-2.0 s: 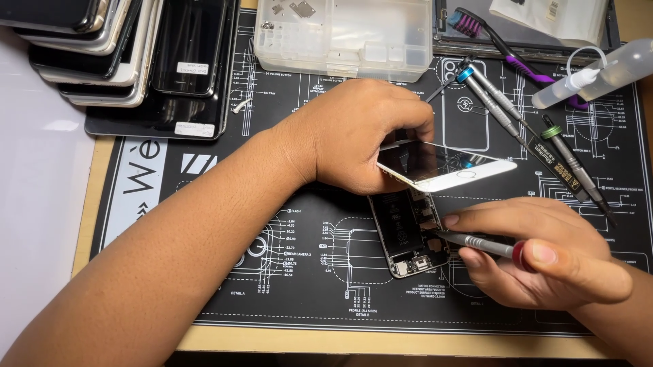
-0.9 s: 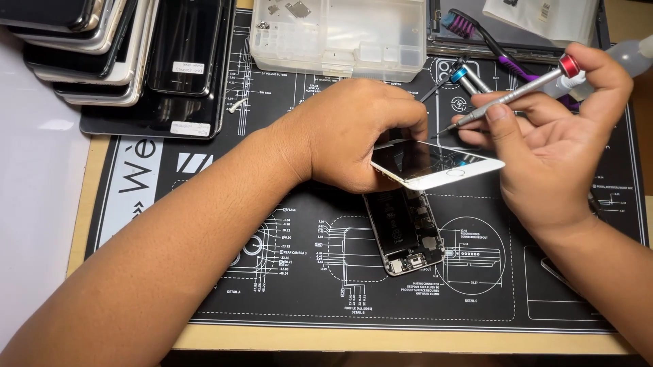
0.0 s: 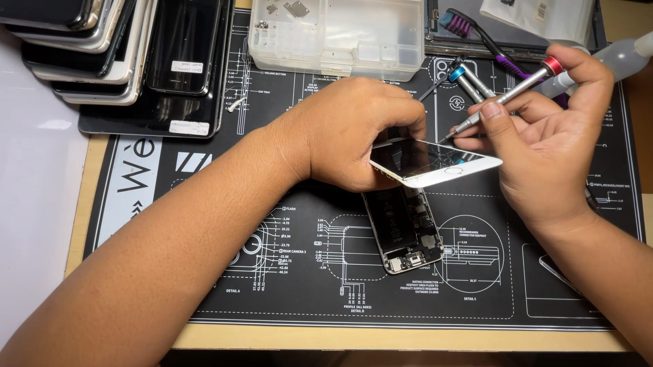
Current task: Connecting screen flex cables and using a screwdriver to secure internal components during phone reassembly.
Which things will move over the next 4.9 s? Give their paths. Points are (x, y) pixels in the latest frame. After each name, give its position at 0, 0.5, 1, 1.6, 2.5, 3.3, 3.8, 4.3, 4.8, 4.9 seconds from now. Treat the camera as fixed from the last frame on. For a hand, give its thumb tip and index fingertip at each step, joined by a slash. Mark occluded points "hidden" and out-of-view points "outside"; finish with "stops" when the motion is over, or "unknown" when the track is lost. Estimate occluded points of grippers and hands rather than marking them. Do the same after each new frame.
silver screwdriver with red cap: (504, 98) (505, 97) (541, 118) (497, 215) (491, 209) (512, 113) (507, 112) (510, 112) (502, 217) (500, 214)
right hand: (486, 104)/(550, 57) (487, 103)/(554, 53) (509, 128)/(608, 78) (482, 221)/(478, 193) (528, 195)/(463, 200) (481, 130)/(534, 79) (476, 129)/(530, 78) (476, 130)/(531, 78) (487, 219)/(512, 201) (518, 215)/(480, 204)

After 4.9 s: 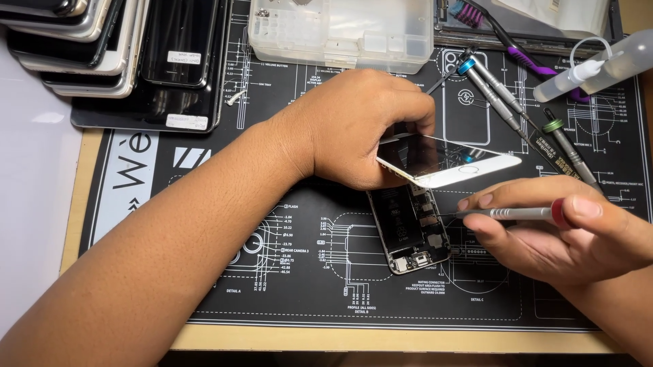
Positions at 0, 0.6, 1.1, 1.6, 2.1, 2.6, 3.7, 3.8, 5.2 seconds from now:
silver screwdriver with red cap: (509, 213) (495, 217) (493, 225) (493, 218) (498, 218) (494, 222) (484, 140) stops
white smartphone with cracked screen: (420, 182) (421, 182) (422, 182) (421, 182) (421, 182) (421, 180) (431, 201) (426, 205) (407, 203)
left hand: (410, 170)/(419, 145) (410, 170)/(421, 145) (411, 170)/(419, 144) (412, 170)/(419, 145) (410, 170)/(419, 147) (412, 170)/(421, 144) (402, 189)/(419, 142) (405, 192)/(421, 143) (395, 140)/(353, 138)
right hand: (528, 214)/(489, 203) (470, 233)/(539, 211) (475, 227)/(555, 224) (482, 230)/(564, 212) (480, 223)/(555, 200) (487, 227)/(551, 204) (505, 233)/(515, 200) (486, 244)/(471, 236) (441, 261)/(434, 241)

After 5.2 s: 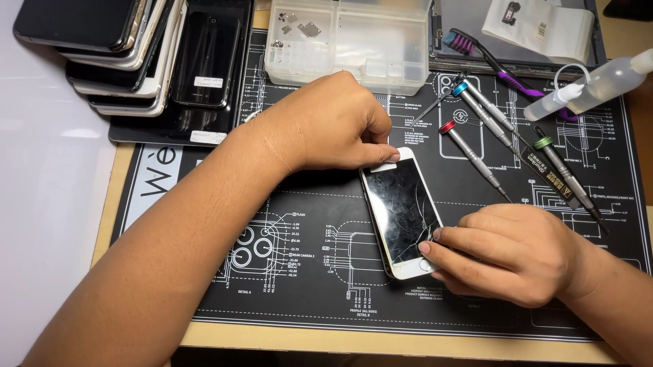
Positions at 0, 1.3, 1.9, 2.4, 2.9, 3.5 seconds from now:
white smartphone with cracked screen: (404, 212) (408, 160) (426, 183) (427, 191) (423, 193) (421, 192)
left hand: (394, 155)/(356, 153) (387, 111)/(397, 107) (390, 157)/(412, 138) (381, 167)/(402, 149) (389, 168)/(397, 152) (391, 169)/(394, 152)
right hand: (435, 265)/(429, 246) (455, 213)/(436, 191) (436, 220)/(443, 160) (438, 222)/(438, 167) (430, 223)/(436, 171) (424, 219)/(429, 170)

